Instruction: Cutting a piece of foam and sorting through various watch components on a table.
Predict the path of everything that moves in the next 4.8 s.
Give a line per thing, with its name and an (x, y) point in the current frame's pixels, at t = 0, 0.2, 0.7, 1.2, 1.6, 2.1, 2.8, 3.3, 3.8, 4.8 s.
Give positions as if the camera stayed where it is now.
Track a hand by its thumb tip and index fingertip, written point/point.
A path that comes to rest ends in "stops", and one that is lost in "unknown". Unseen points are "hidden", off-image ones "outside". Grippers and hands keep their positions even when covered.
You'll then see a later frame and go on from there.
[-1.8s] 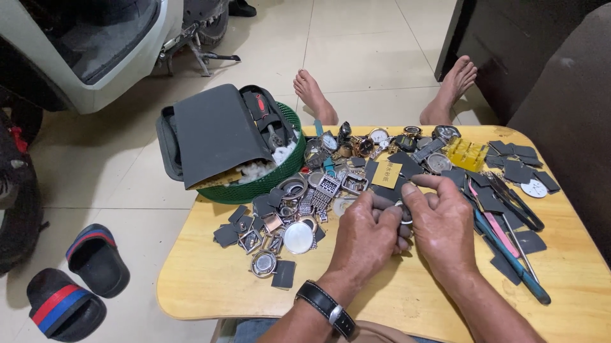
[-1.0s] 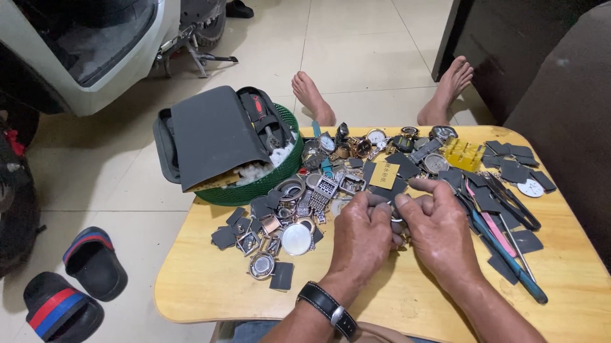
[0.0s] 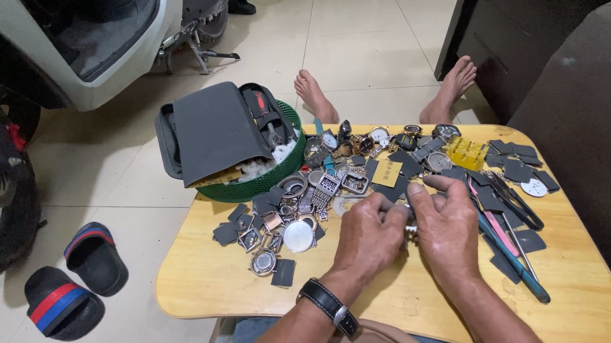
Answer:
round silver watch case: (410, 219) (398, 208) (404, 213) (401, 210) (402, 212) (395, 207) (398, 206) (401, 214) (399, 214) (397, 208)
left hand: (399, 212)/(400, 224) (387, 205)/(390, 208) (393, 212)/(395, 202) (389, 205)/(396, 203) (389, 204)/(398, 206) (387, 208)/(391, 193) (388, 203)/(394, 206) (392, 207)/(399, 213) (391, 208)/(394, 210) (385, 205)/(388, 198)
right hand: (415, 190)/(425, 179) (408, 198)/(419, 184) (415, 191)/(425, 180) (410, 191)/(415, 182) (410, 187)/(416, 178) (406, 200)/(416, 185) (410, 194)/(420, 180) (402, 195)/(413, 180) (404, 197)/(415, 180) (409, 191)/(417, 179)

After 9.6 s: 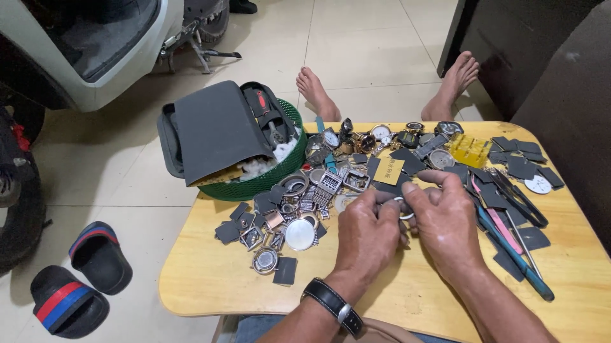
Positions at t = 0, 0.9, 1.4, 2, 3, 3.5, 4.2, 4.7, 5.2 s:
left hand: (392, 205)/(399, 203) (388, 205)/(397, 203) (383, 206)/(391, 201) (387, 207)/(399, 201) (383, 204)/(392, 200) (384, 203)/(391, 194) (400, 205)/(404, 226) (400, 200)/(399, 225) (397, 197)/(398, 223)
right hand: (410, 187)/(423, 176) (413, 188)/(422, 176) (407, 188)/(411, 178) (406, 192)/(412, 180) (402, 196)/(415, 179) (415, 190)/(421, 177) (405, 196)/(407, 180) (410, 191)/(412, 181) (408, 198)/(413, 179)

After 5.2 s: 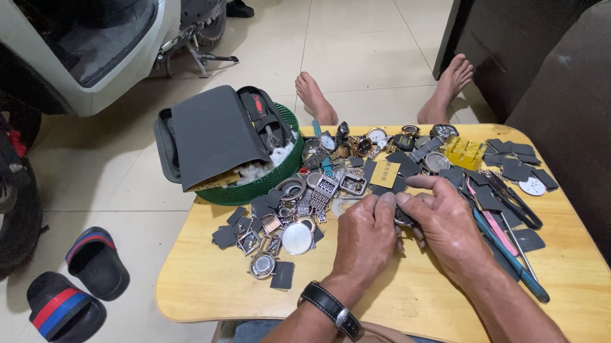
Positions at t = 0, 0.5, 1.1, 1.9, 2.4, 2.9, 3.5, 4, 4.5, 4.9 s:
round silver watch case: (403, 216) (403, 213) (407, 217) (395, 209) (400, 213) (399, 211) (394, 205) (405, 212) (393, 207) (400, 214)
left hand: (392, 199)/(393, 225) (392, 204)/(396, 218) (393, 205)/(390, 229) (385, 201)/(391, 209) (389, 202)/(394, 219) (388, 201)/(392, 216) (385, 201)/(392, 206) (396, 210)/(399, 214) (379, 208)/(385, 204) (390, 211)/(394, 214)

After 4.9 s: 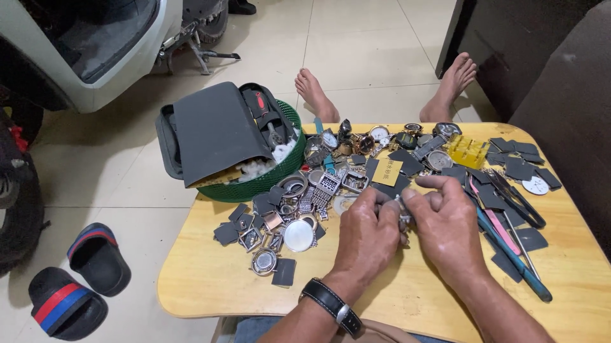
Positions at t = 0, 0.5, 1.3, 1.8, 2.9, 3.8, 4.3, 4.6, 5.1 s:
left hand: (394, 208)/(397, 211) (393, 207)/(398, 205) (398, 208)/(405, 208) (393, 206)/(392, 200) (390, 204)/(397, 202) (393, 206)/(383, 184) (392, 207)/(383, 183) (391, 207)/(385, 185) (401, 209)/(404, 207)
right hand: (410, 196)/(421, 182) (413, 187)/(414, 184) (413, 189)/(419, 179) (407, 200)/(417, 181) (414, 189)/(421, 179) (405, 196)/(407, 185) (404, 201)/(409, 182) (404, 197)/(409, 184) (415, 190)/(417, 177)

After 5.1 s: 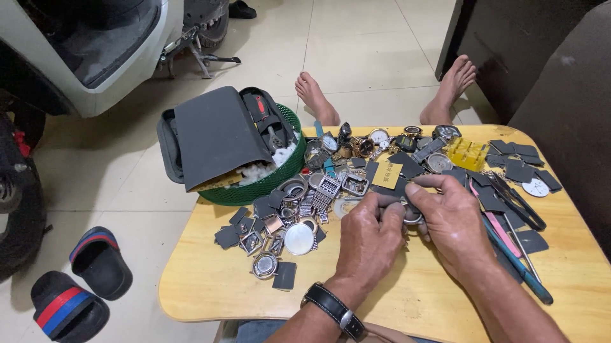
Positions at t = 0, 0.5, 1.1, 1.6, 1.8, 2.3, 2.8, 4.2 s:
round silver watch case: (411, 212) (399, 208) (406, 211) (403, 212) (398, 211) (406, 215) (411, 214) (402, 213)
left hand: (399, 211)/(401, 208) (390, 208)/(388, 194) (396, 209)/(394, 201) (391, 205)/(396, 205) (388, 204)/(395, 204) (397, 212)/(400, 213) (401, 214)/(409, 213) (394, 208)/(395, 211)
right hand: (413, 191)/(415, 179) (405, 204)/(416, 181) (415, 192)/(427, 181) (410, 190)/(420, 180) (408, 192)/(420, 181) (401, 190)/(415, 183) (412, 192)/(422, 179) (405, 194)/(421, 179)

